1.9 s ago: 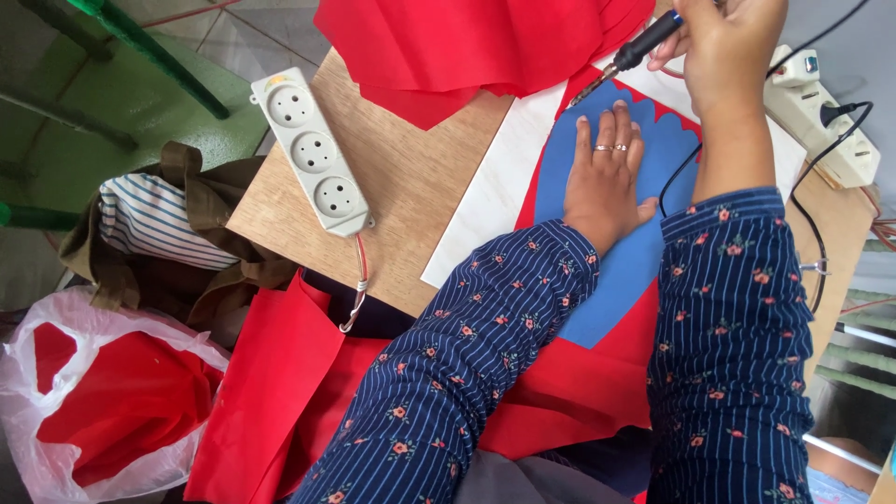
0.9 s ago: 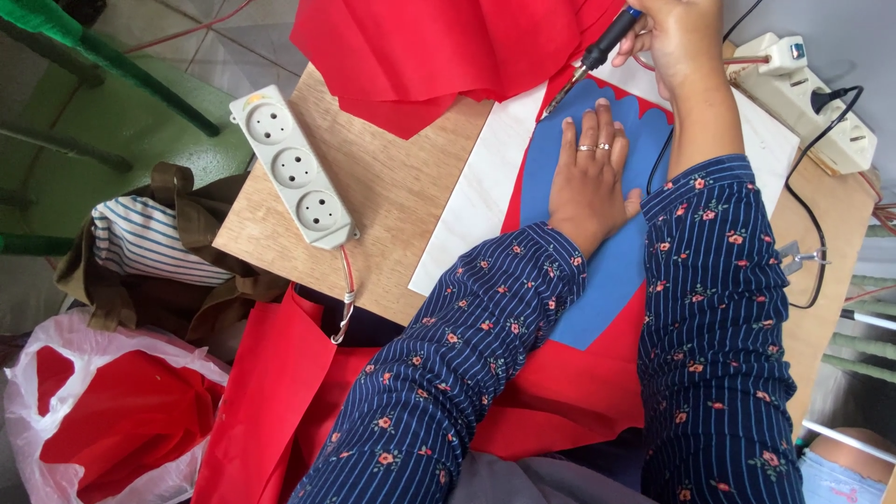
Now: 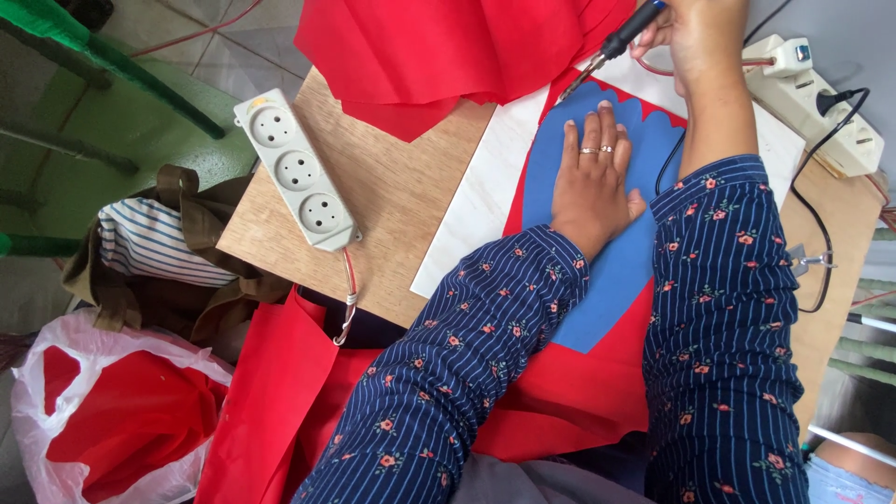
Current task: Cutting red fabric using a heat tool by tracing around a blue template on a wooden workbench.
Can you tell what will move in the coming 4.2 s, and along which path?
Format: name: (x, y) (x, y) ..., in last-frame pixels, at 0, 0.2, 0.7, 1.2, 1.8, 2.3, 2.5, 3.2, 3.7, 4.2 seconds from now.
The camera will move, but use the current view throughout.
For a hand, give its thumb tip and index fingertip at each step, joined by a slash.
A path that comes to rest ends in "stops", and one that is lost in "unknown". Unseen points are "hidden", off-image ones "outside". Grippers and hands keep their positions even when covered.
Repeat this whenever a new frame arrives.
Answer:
blue and black soldering iron: (633, 28) (651, 23) (666, 25) (683, 21) (707, 40) (720, 42) (727, 47) outside outside outside
left hand: (642, 189)/(620, 127) (641, 188)/(620, 125) (642, 188)/(622, 124) (644, 187)/(620, 124) (643, 186)/(620, 125) (643, 186)/(620, 124) (644, 186)/(620, 123) (630, 180)/(618, 124) (607, 199)/(607, 146) (609, 197)/(607, 176)
right hand: outside/(642, 20) (745, 32)/(663, 25) outside/(690, 8) outside outside/(756, 8) (763, 3)/(767, 16) (771, 7)/(771, 23) outside outside outside

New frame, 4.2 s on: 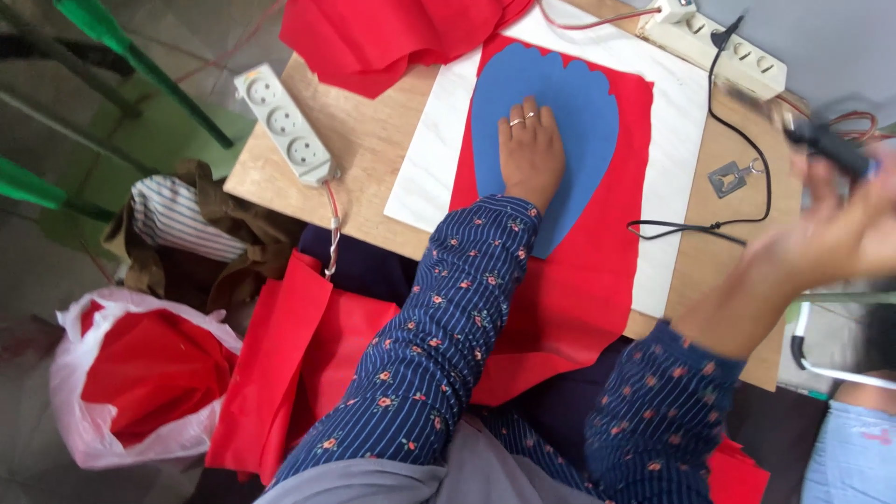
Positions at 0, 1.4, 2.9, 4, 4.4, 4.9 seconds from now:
blue and black soldering iron: (840, 154) (467, 87) (466, 75) (463, 90) (466, 80) (471, 64)
left hand: (547, 126)/(544, 112) (549, 134)/(544, 104) (554, 146)/(544, 105) (562, 140)/(543, 104) (572, 140)/(543, 104) (550, 140)/(543, 103)
right hand: (885, 165)/(870, 153) (450, 66)/(456, 65) (452, 51)/(455, 52) (446, 69)/(450, 66) (450, 56)/(456, 58) (457, 40)/(457, 35)

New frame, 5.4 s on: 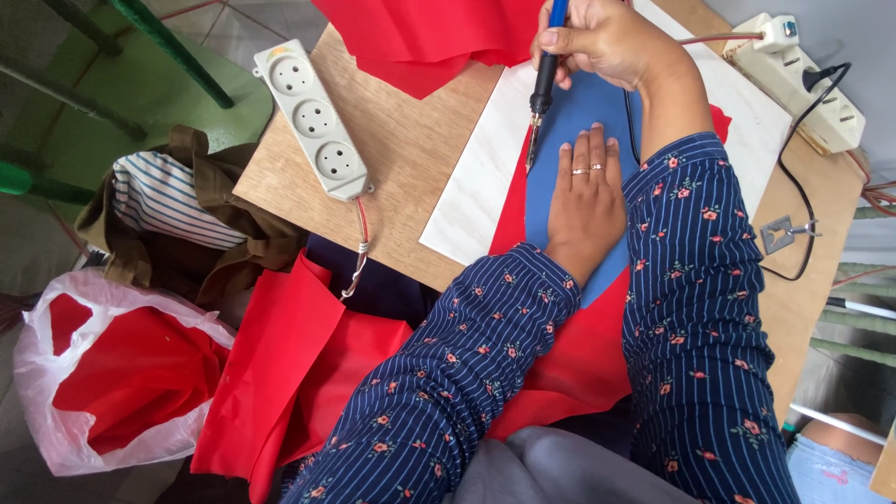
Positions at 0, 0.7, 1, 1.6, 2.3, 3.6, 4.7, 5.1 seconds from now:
blue and black soldering iron: (547, 73) (537, 93) (535, 103) (542, 90) (554, 62) (552, 57) (557, 48) (566, 39)
right hand: (535, 39)/(538, 37) (523, 60)/(530, 64) (519, 71)/(526, 73) (532, 56)/(533, 50) (550, 24)/(550, 41) (544, 20)/(551, 44) (550, 8)/(560, 39) outside/(575, 32)

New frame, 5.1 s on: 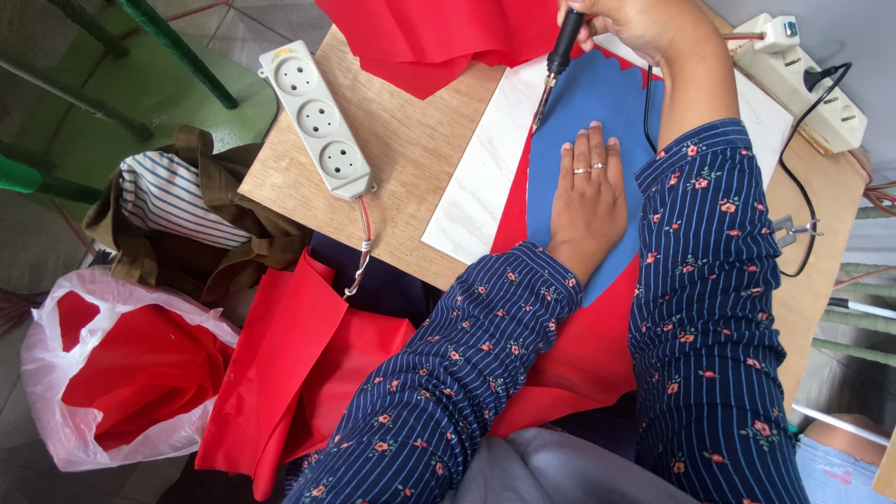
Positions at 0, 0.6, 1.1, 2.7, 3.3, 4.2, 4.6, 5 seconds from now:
blue and black soldering iron: (567, 36) (557, 45) (558, 45) hidden hidden (544, 180) (543, 192) (540, 207)
left hand: (618, 177)/(613, 136) (617, 177)/(612, 136) (618, 177)/(612, 136) (609, 181)/(610, 140) (609, 181)/(610, 141) (578, 145)/(563, 123) (563, 172)/(585, 120) (615, 163)/(597, 133)
right hand: outside/(576, 29) (554, 7)/(561, 32) (553, 6)/(564, 32) unknown

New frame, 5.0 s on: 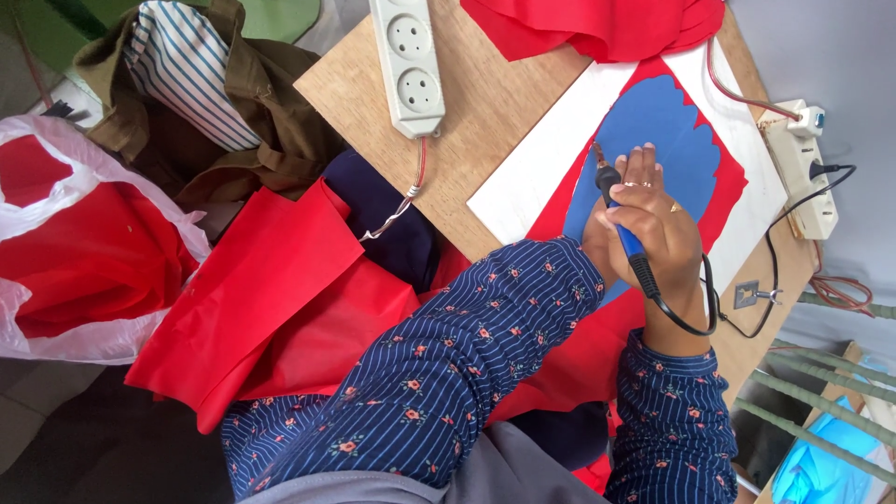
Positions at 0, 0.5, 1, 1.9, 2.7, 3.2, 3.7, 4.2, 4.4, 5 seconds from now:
blue and black soldering iron: (616, 204) (630, 194) (674, 151) (681, 132) (869, 498) (784, 497) (631, 373) (617, 346) (614, 344) (604, 338)
left hand: (649, 188)/(644, 154) (605, 203)/(620, 168) (659, 204)/(666, 157) (658, 201)/(662, 160) (654, 180)/(649, 176) (619, 190)/(630, 202) (616, 241)/(651, 243) (606, 241)/(629, 249) (608, 241)/(625, 250) (610, 243)/(625, 256)
right hand: (597, 206)/(609, 202) (612, 199)/(622, 194) (668, 142)/(681, 145) (682, 119)/(696, 121) outside outside (620, 398)/(624, 389) (604, 369)/(616, 363) (600, 367)/(611, 360) (586, 357)/(599, 358)

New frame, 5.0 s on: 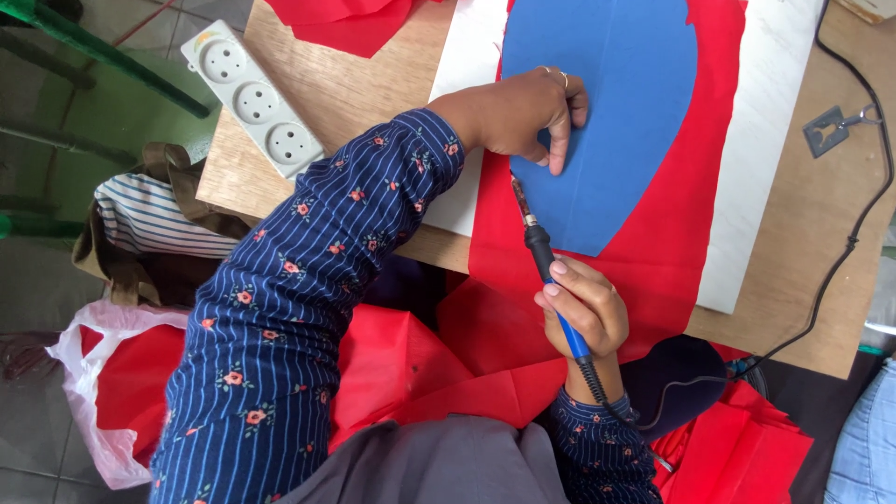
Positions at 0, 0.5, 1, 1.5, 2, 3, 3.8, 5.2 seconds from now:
blue and black soldering iron: (547, 266) (544, 272) (541, 266) (550, 285) (541, 279) (541, 280) (540, 282) (548, 296)
left hand: (543, 164)/(561, 168) (537, 175)/(558, 170) (535, 176)/(557, 168) (537, 176)/(554, 174) (532, 176)/(549, 175) (531, 171)/(542, 181) (523, 188)/(539, 178) (518, 196)/(535, 185)
right hand: (540, 294)/(548, 289) (537, 299)/(546, 297) (531, 291)/(539, 290) (540, 308)/(551, 308) (530, 304)/(539, 304) (530, 308)/(541, 304) (529, 309)/(539, 306) (537, 322)/(550, 320)

